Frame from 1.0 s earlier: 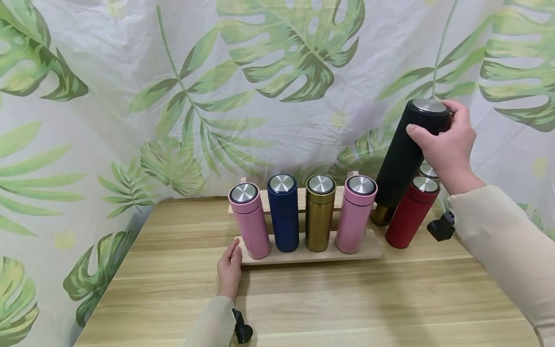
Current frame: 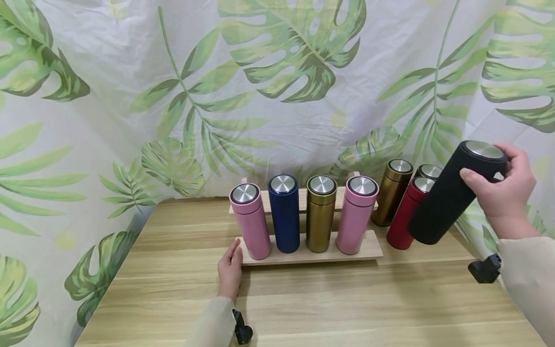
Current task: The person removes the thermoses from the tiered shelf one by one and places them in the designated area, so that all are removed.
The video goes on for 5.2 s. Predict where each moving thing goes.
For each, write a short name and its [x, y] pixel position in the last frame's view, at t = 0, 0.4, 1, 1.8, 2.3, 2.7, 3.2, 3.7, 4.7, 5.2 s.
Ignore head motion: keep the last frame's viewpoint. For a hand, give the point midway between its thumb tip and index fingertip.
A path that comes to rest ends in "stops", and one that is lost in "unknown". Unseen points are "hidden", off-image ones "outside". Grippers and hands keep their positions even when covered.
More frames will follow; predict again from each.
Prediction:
black thermos: [451, 193] [467, 204] [454, 209] [445, 216] stops
left hand: [229, 241] [229, 241] [229, 241] [230, 241] [230, 241] [229, 242] [226, 238] [199, 207] [229, 196] [238, 197]
right hand: [466, 157] [478, 173] [461, 183] [451, 193] [446, 192] [456, 184] [472, 179] [449, 207] [370, 246] [367, 245]

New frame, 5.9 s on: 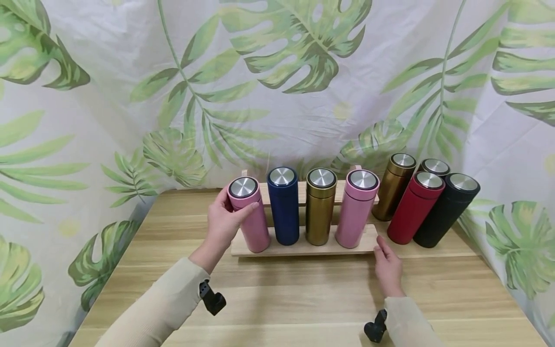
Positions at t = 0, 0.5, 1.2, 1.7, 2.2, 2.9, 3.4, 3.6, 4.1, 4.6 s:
pink thermos: [251, 215] [235, 215] [209, 210] [210, 201] [215, 198] stops
left hand: [240, 192] [222, 191] [198, 188] [196, 179] [199, 175] [203, 175] [202, 176] [201, 176] [193, 161] [198, 155]

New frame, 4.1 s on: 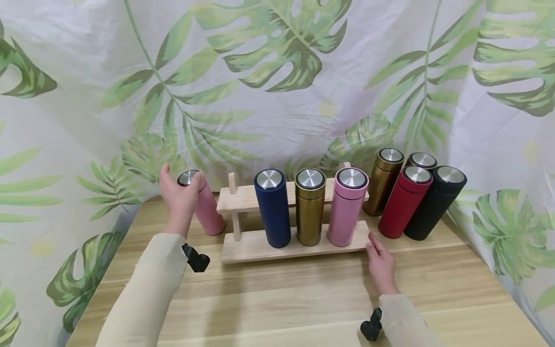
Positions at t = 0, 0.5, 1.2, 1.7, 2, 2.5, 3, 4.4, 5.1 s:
blue thermos: [274, 208] [274, 208] [274, 208] [274, 209] [274, 209] [273, 209] [269, 215] [208, 218] [181, 231]
left hand: [175, 167] [179, 161] [239, 180] [257, 183] [260, 183] [263, 184] [258, 190] [187, 193] [154, 205]

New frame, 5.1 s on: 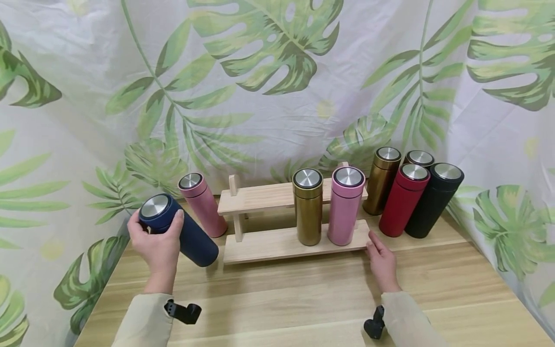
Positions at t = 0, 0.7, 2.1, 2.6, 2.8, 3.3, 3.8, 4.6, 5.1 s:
blue thermos: [182, 232] [173, 226] [175, 219] [163, 222] stops
left hand: [156, 208] [150, 202] [156, 195] [150, 182] [158, 173] [207, 171] [257, 183] [293, 182] [297, 178]

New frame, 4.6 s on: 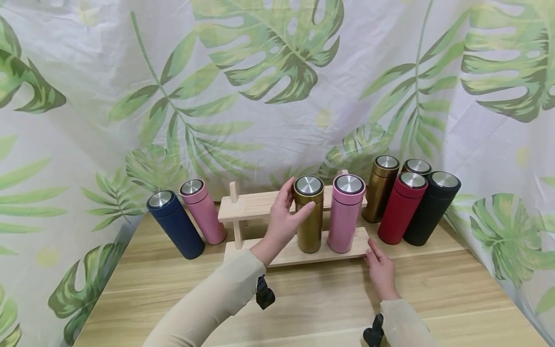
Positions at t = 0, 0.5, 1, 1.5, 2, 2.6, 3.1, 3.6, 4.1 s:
gold thermos: [309, 214] [309, 213] [308, 215] [292, 226] [268, 234] [220, 236] [195, 231] [198, 231] [202, 234]
left hand: [294, 189] [299, 185] [298, 190] [280, 201] [254, 207] [203, 207] [173, 207] [177, 209] [182, 212]

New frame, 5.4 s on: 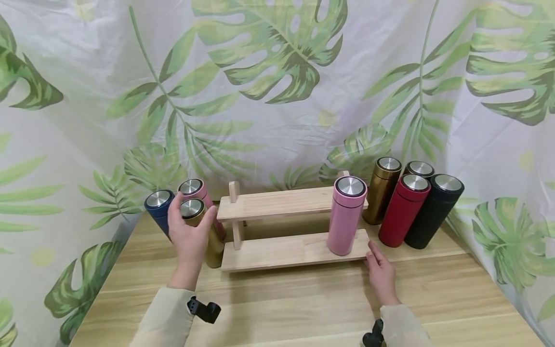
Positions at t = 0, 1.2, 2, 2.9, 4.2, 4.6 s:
pink thermos: [346, 216] [346, 216] [345, 216] [346, 216] [327, 233] [311, 240]
left hand: [191, 200] [296, 197] [332, 189] [342, 184] [320, 205] [301, 217]

